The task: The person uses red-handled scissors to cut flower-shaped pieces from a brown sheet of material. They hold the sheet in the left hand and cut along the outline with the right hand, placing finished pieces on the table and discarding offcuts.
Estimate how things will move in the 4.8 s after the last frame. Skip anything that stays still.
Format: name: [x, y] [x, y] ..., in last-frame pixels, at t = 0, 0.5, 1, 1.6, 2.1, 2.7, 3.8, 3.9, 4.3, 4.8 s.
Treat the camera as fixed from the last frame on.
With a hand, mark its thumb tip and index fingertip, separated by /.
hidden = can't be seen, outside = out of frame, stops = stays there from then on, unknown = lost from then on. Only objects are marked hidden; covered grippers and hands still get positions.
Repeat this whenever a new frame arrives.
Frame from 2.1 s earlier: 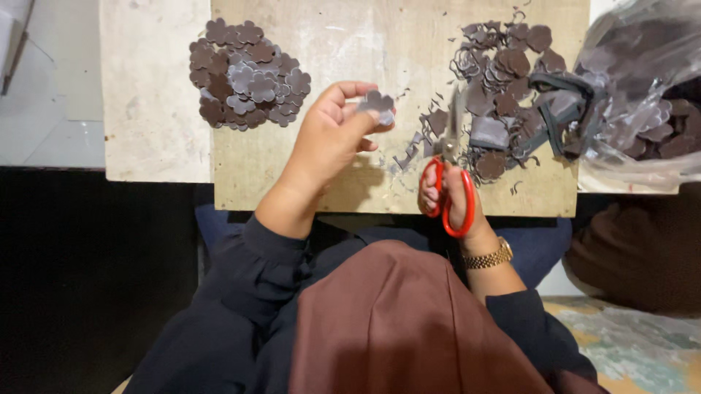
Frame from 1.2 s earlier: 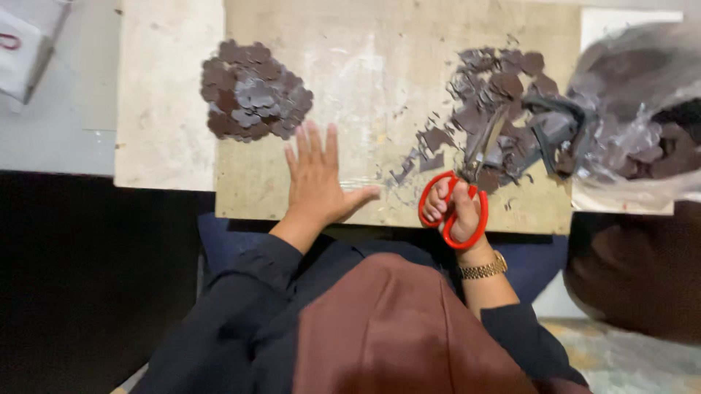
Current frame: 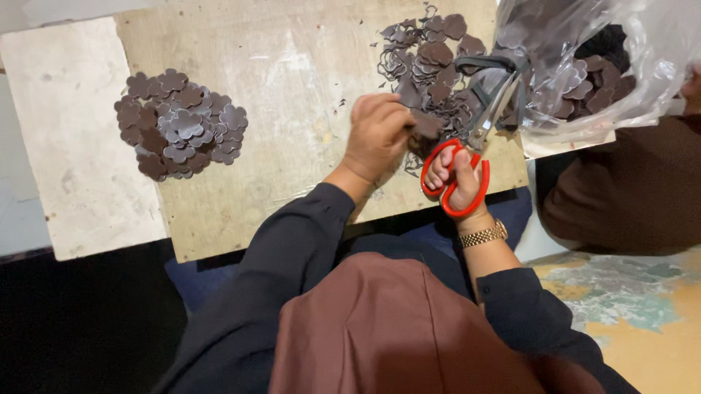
red-handled scissors: [473, 144] [474, 141] [478, 140] [415, 72] [385, 159] [374, 159] [369, 160] stops
brown sheet with flower outline: [425, 124] [374, 116] [367, 115] [333, 67] [329, 106] [328, 119] [322, 122] [323, 122] [319, 121] [308, 114]
left hand: [405, 127]/[411, 119] [351, 123]/[358, 113] [350, 121]/[354, 115] [329, 82]/[319, 59] [328, 108]/[319, 98] [333, 115]/[315, 122] [338, 116]/[320, 118] [337, 117]/[320, 117] [335, 116]/[319, 112] [324, 111]/[310, 110]
right hand: [465, 147]/[446, 158] [460, 145]/[446, 159] [459, 141]/[447, 156] [393, 109]/[427, 89] [397, 194]/[361, 162] [384, 193]/[359, 188] [379, 189]/[357, 197] [378, 186]/[360, 199] [379, 184]/[367, 201] [372, 192]/[372, 204]

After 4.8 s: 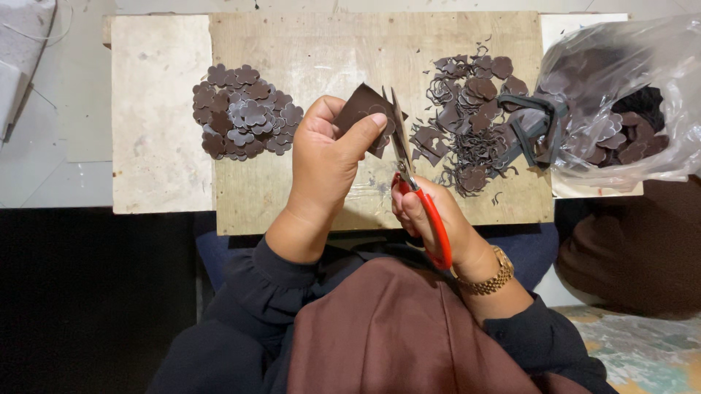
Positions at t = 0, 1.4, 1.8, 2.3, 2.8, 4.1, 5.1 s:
brown sheet with flower outline: [368, 116] [386, 103] [387, 108] [388, 112] [389, 111] [389, 124] [385, 124]
left hand: [378, 118]/[365, 116] [376, 113]/[382, 126] [383, 119]/[386, 131] [378, 119]/[381, 131] [381, 120]/[388, 131] [386, 135]/[389, 134] [388, 133]/[392, 130]
right hand: [408, 197]/[402, 212] [414, 186]/[401, 201] [421, 189]/[401, 202] [418, 193]/[407, 206] [415, 192]/[400, 207] [423, 203]/[393, 208] [420, 194]/[392, 203]

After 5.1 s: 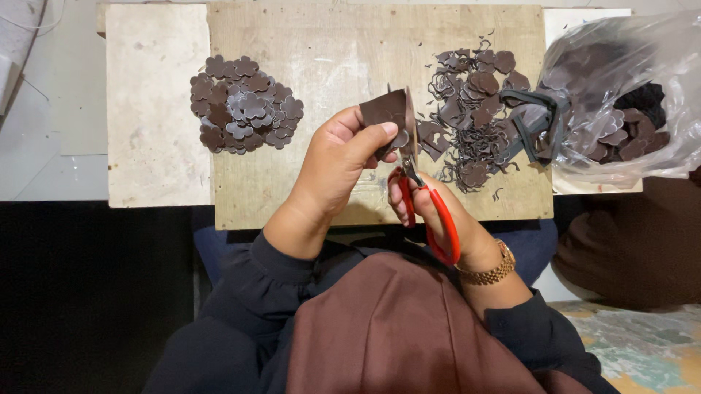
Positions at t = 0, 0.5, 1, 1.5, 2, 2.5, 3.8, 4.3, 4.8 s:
brown sheet with flower outline: [387, 118] [394, 120] [382, 119] [375, 115] [375, 107] [383, 112] [381, 108] [384, 112] [383, 115]
left hand: [390, 127]/[394, 124] [397, 128]/[396, 127] [383, 126]/[387, 123] [373, 121]/[378, 121] [370, 111]/[373, 115] [379, 121]/[378, 121] [375, 123]/[370, 114] [377, 125]/[375, 137] [376, 124]/[374, 135]
right hand: [422, 190]/[393, 198] [423, 178]/[400, 193] [417, 185]/[404, 203] [411, 188]/[402, 205] [405, 185]/[399, 204] [411, 184]/[401, 202] [407, 181]/[401, 201] [411, 188]/[393, 201] [413, 187]/[401, 204]

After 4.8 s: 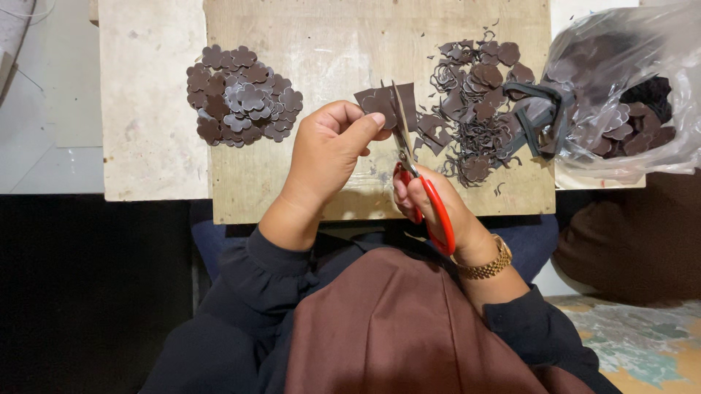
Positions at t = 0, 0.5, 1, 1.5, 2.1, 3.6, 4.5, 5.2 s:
brown sheet with flower outline: [384, 107] [384, 108] [381, 113] [383, 112] [382, 115] [388, 119] [401, 117] [393, 119]
left hand: [377, 117]/[375, 128] [374, 118]/[374, 130] [372, 123]/[366, 136] [373, 117]/[368, 132] [379, 122]/[382, 133] [384, 128]/[385, 127] [392, 127]/[393, 127] [387, 129]/[387, 128]
right hand: [414, 181]/[402, 199] [412, 183]/[400, 200] [413, 187]/[401, 202] [412, 184]/[402, 201] [411, 184]/[397, 200] [417, 191]/[391, 199] [423, 178]/[391, 176] [413, 183]/[403, 198]

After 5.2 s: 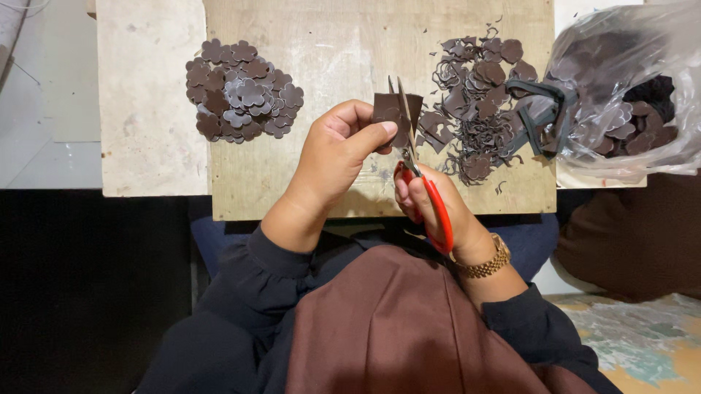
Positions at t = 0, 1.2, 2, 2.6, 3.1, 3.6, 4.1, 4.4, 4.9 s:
brown sheet with flower outline: [395, 116] [384, 122] [382, 116] [377, 116] [378, 111] [374, 120] [372, 113] [382, 110] [375, 117]
left hand: [389, 126]/[389, 125] [377, 124]/[379, 127] [382, 113]/[385, 122] [376, 117]/[379, 120] [381, 115]/[386, 118] [378, 123]/[383, 126] [375, 119]/[378, 124] [383, 118]/[387, 124] [381, 129]/[384, 132]
right hand: [415, 182]/[404, 197] [410, 187]/[402, 201] [411, 180]/[394, 195] [403, 184]/[398, 198] [407, 177]/[398, 194] [406, 184]/[403, 200] [400, 185]/[398, 200] [407, 176]/[398, 195] [408, 193]/[396, 198]

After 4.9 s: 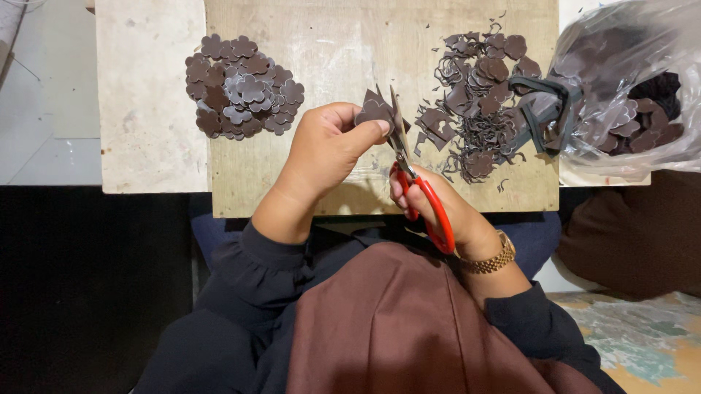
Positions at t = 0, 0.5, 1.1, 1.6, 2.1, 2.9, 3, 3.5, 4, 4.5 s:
brown sheet with flower outline: [377, 114] [376, 114] [377, 117] [376, 117] [380, 121] [391, 128] [391, 127] [389, 123] [396, 123] [390, 122]
right hand: [410, 191]/[397, 196] [412, 184]/[404, 200] [412, 187]/[396, 204] [418, 185]/[390, 190] [417, 184]/[396, 203] [430, 191]/[395, 202] [429, 190]/[393, 198] [433, 194]/[394, 202] [421, 176]/[393, 187] [418, 178]/[402, 194]

